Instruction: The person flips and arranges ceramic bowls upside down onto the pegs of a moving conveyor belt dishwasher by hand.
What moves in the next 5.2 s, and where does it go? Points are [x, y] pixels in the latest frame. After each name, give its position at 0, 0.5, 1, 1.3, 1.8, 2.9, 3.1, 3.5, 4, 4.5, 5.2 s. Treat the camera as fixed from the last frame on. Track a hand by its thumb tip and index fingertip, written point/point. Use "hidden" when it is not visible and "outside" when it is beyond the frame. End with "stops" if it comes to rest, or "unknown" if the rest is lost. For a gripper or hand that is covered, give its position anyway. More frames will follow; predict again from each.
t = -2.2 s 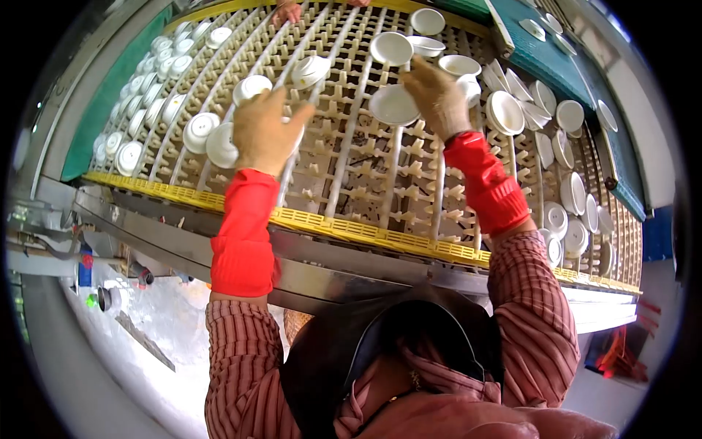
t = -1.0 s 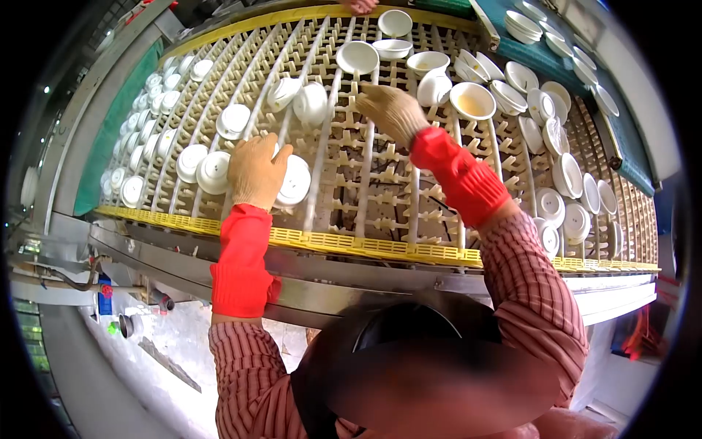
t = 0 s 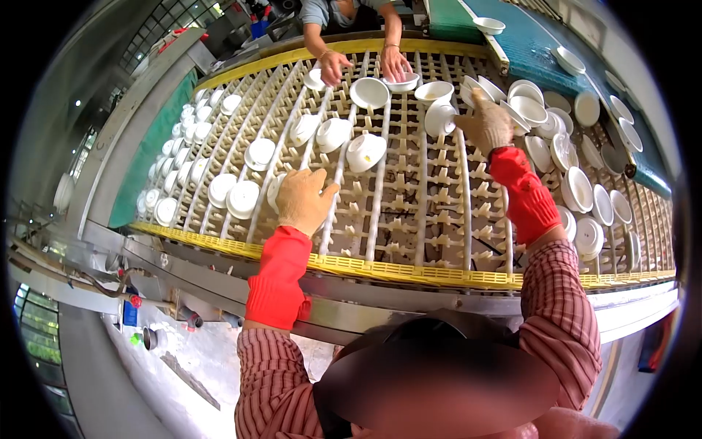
white ceramic bowl: hidden hidden [493, 142] [443, 210] [406, 114] [404, 136] stops
white ceramic bowl: hidden hidden hidden hidden [425, 172] [379, 158] [316, 164] stops
white ceramic bowl: hidden hidden hidden [440, 232] [429, 217] [346, 199] stops
white bowl with brown residue: hidden hidden hidden hidden hidden hidden [550, 162] [461, 185] [408, 215] [411, 202] [404, 211]
left hand: [336, 189]/[321, 187] [371, 199]/[364, 178] [428, 208]/[421, 177] [456, 252]/[437, 189] [440, 240]/[420, 240] [381, 139]/[370, 140] [307, 148]/[300, 156] [416, 194]/[402, 172] [406, 201]/[403, 183] [428, 210]/[420, 194] [424, 210]/[400, 210]
right hand: [457, 118]/[474, 102] [497, 120]/[508, 98] [478, 158]/[490, 156] [441, 206]/[424, 195] [423, 133]/[429, 121] [543, 151]/[555, 152] [541, 153]/[551, 158] [464, 181]/[468, 183] [425, 208]/[430, 170] [422, 216]/[426, 209] [399, 259]/[412, 256]

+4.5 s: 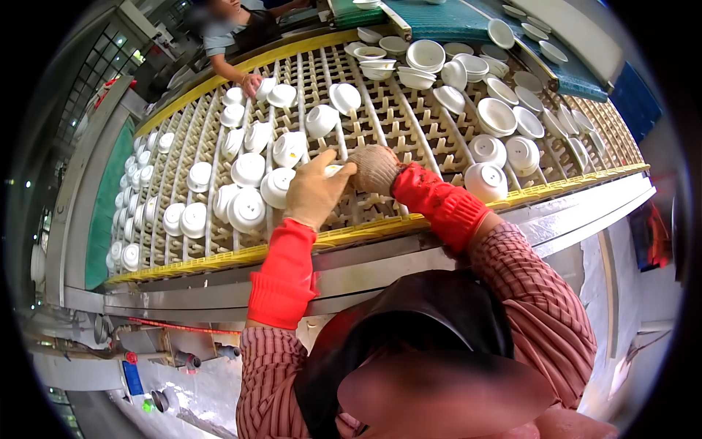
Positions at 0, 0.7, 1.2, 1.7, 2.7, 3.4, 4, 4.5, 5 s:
white bowl with brown residue: [336, 171] [332, 180] [329, 186] [336, 168] [294, 171] [336, 169] [332, 176] [315, 189] [313, 193]
left hand: [348, 169]/[339, 160] [348, 174]/[328, 182] [315, 164]/[324, 164] [338, 156]/[321, 147] [265, 160]/[267, 148] [341, 166]/[330, 143] [317, 169]/[316, 147] [315, 190]/[316, 177] [299, 177]/[306, 158]
right hand: [351, 182]/[355, 176] [343, 227]/[355, 222] [343, 204]/[351, 204] [338, 224]/[338, 219] [363, 153]/[376, 164] [328, 201]/[322, 184] [351, 209]/[347, 204] [335, 222]/[333, 209] [401, 135]/[398, 129]

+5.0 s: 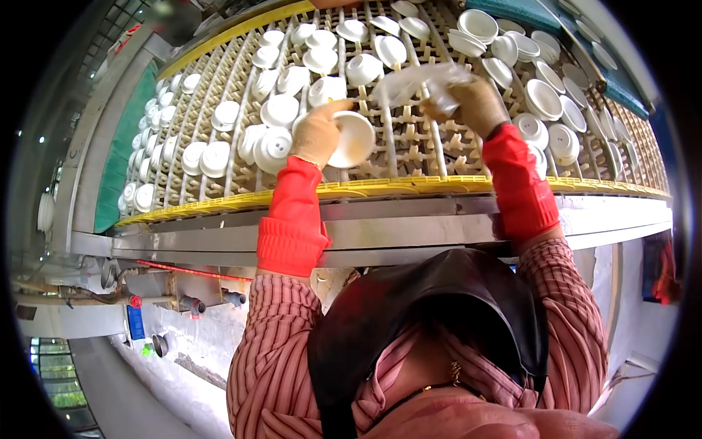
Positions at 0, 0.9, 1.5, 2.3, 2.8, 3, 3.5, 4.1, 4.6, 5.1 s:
white ceramic bowl: [543, 99] [543, 99] [530, 89] [317, 36] [305, 42] hidden hidden hidden hidden hidden
white ceramic bowl: [571, 114] [571, 114] [560, 97] hidden hidden hidden hidden hidden hidden hidden
white ceramic bowl: [477, 26] [477, 26] [477, 26] [477, 26] [477, 26] [477, 26] [475, 29] [430, 36] [393, 78] [254, 37]
left hand: [337, 120]/[347, 102] [485, 152]/[480, 124] [531, 114]/[522, 100] [334, 29]/[312, 18] [321, 36]/[315, 35] [413, 53]/[418, 63] [438, 93]/[434, 84] [421, 60]/[419, 65] [410, 89]/[398, 76] [274, 25]/[257, 27]
right hand: [446, 95]/[444, 89] [634, 246]/[635, 243] [561, 102]/[565, 101] [330, 25]/[335, 19] [461, 46]/[463, 41] [498, 32]/[508, 36] [474, 20]/[483, 22] [427, 30]/[416, 23] [393, 59]/[382, 41] [437, 41]/[434, 36]

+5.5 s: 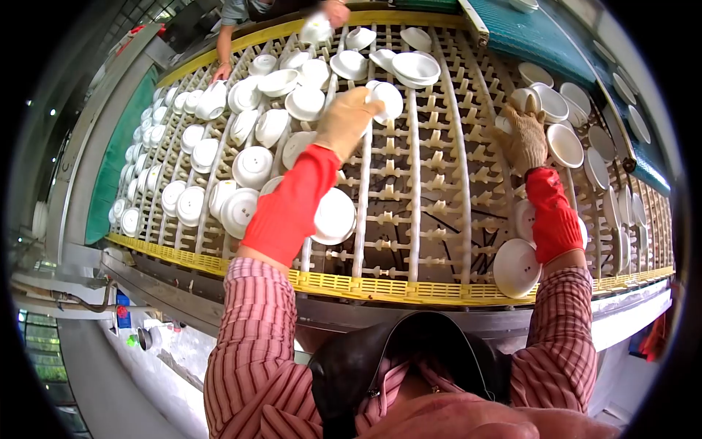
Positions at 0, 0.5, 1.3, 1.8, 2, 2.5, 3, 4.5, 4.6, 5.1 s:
white ceramic bowl: [416, 69] [419, 69] [222, 98] [180, 143] [180, 143] hidden hidden hidden hidden hidden
white ceramic bowl: [506, 124] [502, 123] [513, 107] [372, 173] [350, 172] [270, 129] hidden hidden hidden hidden
white ceramic bowl: [564, 145] [564, 145] [564, 145] [564, 145] [564, 145] [564, 145] [520, 145] [186, 126] [188, 143] [188, 143]
white ceramic bowl: hidden hidden hidden hidden hidden hidden hidden [445, 179] [445, 178] [344, 205]
left hand: [383, 104]/[376, 101] [425, 89]/[410, 77] [232, 102]/[222, 90] [379, 204]/[379, 168] [359, 191]/[354, 168] [285, 142]/[282, 126] [458, 229]/[459, 170] [189, 123]/[177, 116] [235, 132]/[228, 124] [395, 314]/[412, 242]
right hand: [500, 130]/[510, 100] [490, 124]/[507, 102] [512, 110]/[511, 81] [384, 146]/[375, 123] [387, 183]/[376, 141] [580, 159]/[588, 154] [532, 140]/[528, 132] [433, 205]/[453, 190] [437, 202]/[455, 188] [383, 294]/[374, 272]

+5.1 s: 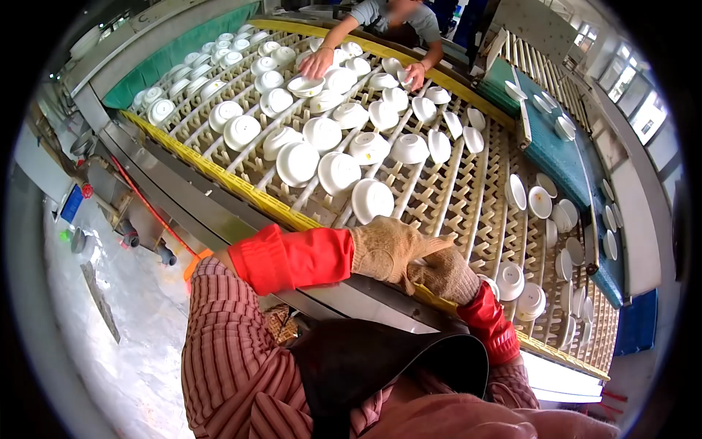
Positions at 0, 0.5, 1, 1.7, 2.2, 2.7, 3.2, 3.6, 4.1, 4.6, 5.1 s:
white ceramic bowl: [405, 195] [319, 172] [314, 185] [306, 78] [282, 100] [282, 100] [282, 100] [282, 100] [282, 100] [282, 100] hidden
white ceramic bowl: hidden [353, 201] [353, 201] [353, 201] [332, 193] hidden hidden hidden hidden hidden hidden
white ceramic bowl: [516, 192] [516, 192] [516, 192] [516, 192] [516, 192] [516, 192] [516, 192] [518, 190] [508, 192] [375, 77] hidden
left hand: [408, 291]/[443, 240] [383, 75]/[385, 56] [336, 207]/[322, 163] [334, 109]/[321, 84] [371, 243]/[382, 204] [358, 204]/[355, 192] [335, 138]/[331, 124] [361, 216]/[351, 198] [362, 217]/[352, 197] [361, 214]/[351, 198] [359, 207]/[362, 194]
right hand: [406, 271]/[404, 253] [449, 257]/[446, 242] [443, 259]/[440, 245] [442, 260]/[439, 249] [442, 258]/[439, 246] [443, 258]/[439, 246] [442, 258]/[440, 244] [489, 199]/[503, 180] [496, 194]/[506, 199] [380, 91]/[380, 79] [461, 194]/[459, 183]

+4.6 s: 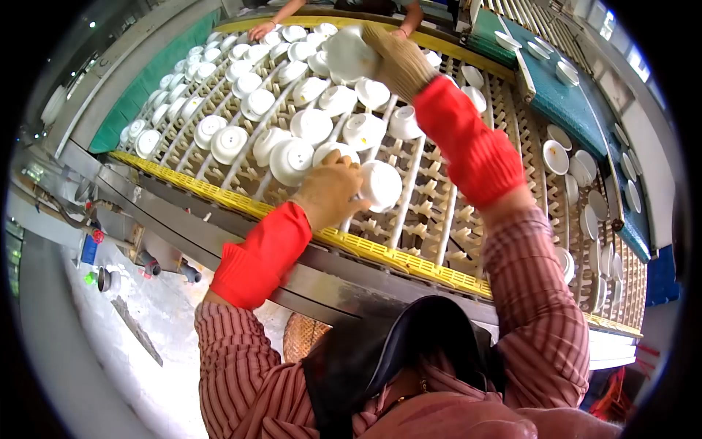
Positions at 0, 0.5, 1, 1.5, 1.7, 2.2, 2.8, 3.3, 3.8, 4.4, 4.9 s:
white bowl with orange stain: [555, 157] [555, 157] [560, 158] [557, 156] [554, 154] [472, 213] [456, 206] [451, 219] [317, 201] [151, 133] [136, 144]
stack of white ceramic bowls: hidden hidden [585, 169] [585, 169] [585, 169] [585, 169] [594, 187] [547, 197] [387, 213] [191, 182] [227, 168]
left hand: [366, 206]/[352, 191] [361, 200]/[363, 186] [370, 190]/[362, 186] [382, 182]/[372, 184] [394, 195]/[386, 191] [444, 237]/[438, 182] [443, 240]/[439, 220] [445, 236]/[432, 234] [303, 176]/[313, 182] [140, 131]/[140, 124] [180, 152]/[176, 128]
right hand: [358, 69]/[356, 57] [470, 163]/[467, 152] [549, 173]/[562, 163] [542, 157]/[553, 152] [535, 156]/[539, 161] [558, 145]/[568, 138] [573, 175]/[582, 180] [522, 212]/[534, 213] [369, 257]/[385, 253] [174, 220]/[198, 207] [232, 170]/[220, 151]

